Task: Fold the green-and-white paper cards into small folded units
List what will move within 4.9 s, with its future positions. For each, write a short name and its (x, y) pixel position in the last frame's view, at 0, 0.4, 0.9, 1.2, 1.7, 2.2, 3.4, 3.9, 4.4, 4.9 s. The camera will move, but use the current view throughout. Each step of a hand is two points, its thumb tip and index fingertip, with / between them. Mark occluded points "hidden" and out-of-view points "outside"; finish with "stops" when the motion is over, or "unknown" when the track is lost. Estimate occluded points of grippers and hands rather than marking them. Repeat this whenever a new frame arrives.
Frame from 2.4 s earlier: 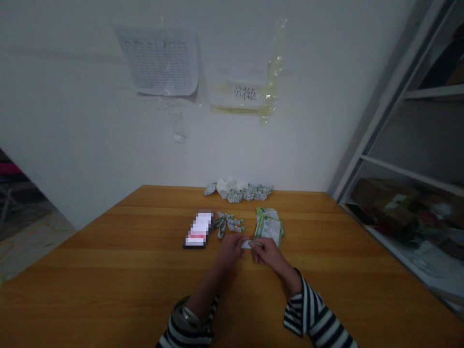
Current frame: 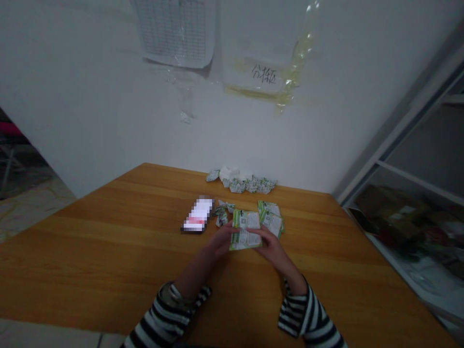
green-and-white paper card: (245, 231) (257, 226) (260, 227) (264, 228) (259, 231) (256, 240) (255, 224) stops
left hand: (244, 230)/(249, 221) (250, 224)/(258, 225) (257, 228)/(263, 229) (260, 230)/(265, 231) (255, 229)/(259, 237) (251, 227)/(250, 235) (251, 227)/(250, 218) (251, 231)/(254, 224) (251, 226)/(251, 227) (252, 225)/(248, 224)
right hand: (250, 245)/(247, 232) (267, 226)/(268, 236) (273, 225)/(269, 233) (275, 226)/(271, 231) (270, 224)/(277, 217) (261, 229)/(265, 241) (264, 233)/(258, 223) (263, 233)/(260, 226) (263, 229)/(265, 236) (261, 228)/(262, 228)

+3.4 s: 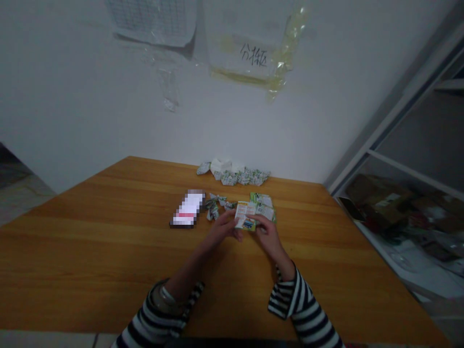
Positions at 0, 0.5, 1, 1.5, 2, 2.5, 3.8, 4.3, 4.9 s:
green-and-white paper card: (246, 217) (247, 218) (248, 216) (248, 215) (250, 216) (248, 218) (252, 229) (251, 225) (250, 226)
left hand: (241, 220)/(241, 211) (241, 224)/(245, 217) (241, 219)/(241, 220) (242, 218)/(239, 217) (241, 216)/(241, 213) (243, 217)/(239, 219) (251, 226)/(245, 227) (247, 222)/(245, 221) (250, 224)/(247, 224)
right hand: (254, 225)/(249, 215) (253, 225)/(251, 218) (253, 222)/(256, 228) (251, 220)/(252, 220) (252, 219)/(249, 218) unknown

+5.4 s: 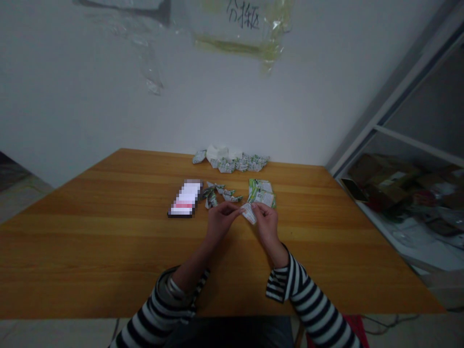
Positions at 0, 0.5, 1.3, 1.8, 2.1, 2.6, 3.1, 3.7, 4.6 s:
left hand: (246, 211)/(240, 212) (244, 210)/(233, 204) (238, 208)/(236, 219) (244, 208)/(242, 218) (244, 209)/(241, 220) (238, 208)/(235, 217) (244, 211)/(244, 215) (243, 209)/(243, 212) (244, 212)/(247, 210)
right hand: (253, 205)/(248, 206) (253, 205)/(248, 207) (245, 211)/(250, 218) (249, 207)/(252, 215) (252, 205)/(255, 215) (252, 213)/(248, 201) (248, 215)/(251, 219) (248, 213)/(248, 209) (249, 212)/(251, 219)

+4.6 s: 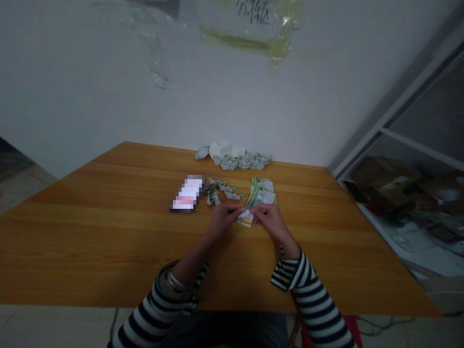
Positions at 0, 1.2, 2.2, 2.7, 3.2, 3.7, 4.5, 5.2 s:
green-and-white paper card: (246, 217) (243, 214) (243, 209) (244, 206) (246, 204) (247, 203) (248, 202) (252, 203)
left hand: (246, 210)/(249, 208) (241, 208)/(241, 211) (241, 207)/(241, 205) stops
right hand: (250, 210)/(252, 217) (244, 208)/(245, 218) (244, 214)/(251, 222) (250, 207)/(249, 206) (249, 209)/(247, 205) (250, 205)/(250, 207) (248, 205)/(249, 207) (249, 204)/(257, 198)

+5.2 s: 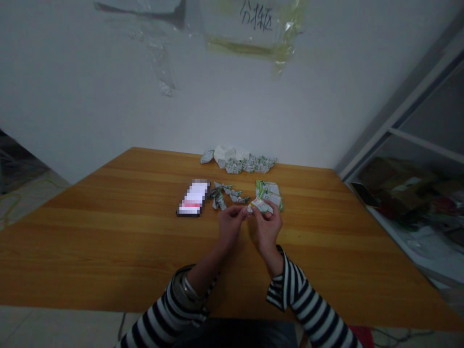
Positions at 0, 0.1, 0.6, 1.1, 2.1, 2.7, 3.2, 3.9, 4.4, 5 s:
green-and-white paper card: (258, 207) (258, 207) (254, 209) (252, 209) (252, 208) (252, 216) (253, 214) (248, 211) (246, 208) (250, 210)
left hand: (249, 209)/(249, 210) (249, 209)/(249, 210) (247, 209)/(245, 211) (251, 208)/(247, 216) (248, 205)/(247, 211) (252, 214)/(248, 213) (251, 224)/(254, 212) (250, 212)/(247, 217) (245, 208)/(250, 202) (248, 213)/(251, 203)
right hand: (255, 207)/(263, 201) (255, 207)/(265, 200) (252, 207)/(253, 225) (252, 208)/(254, 227) (254, 208)/(251, 212) (255, 214)/(255, 217) (259, 213)/(257, 211) (252, 212)/(254, 217) (247, 215)/(245, 206) (253, 213)/(249, 205)

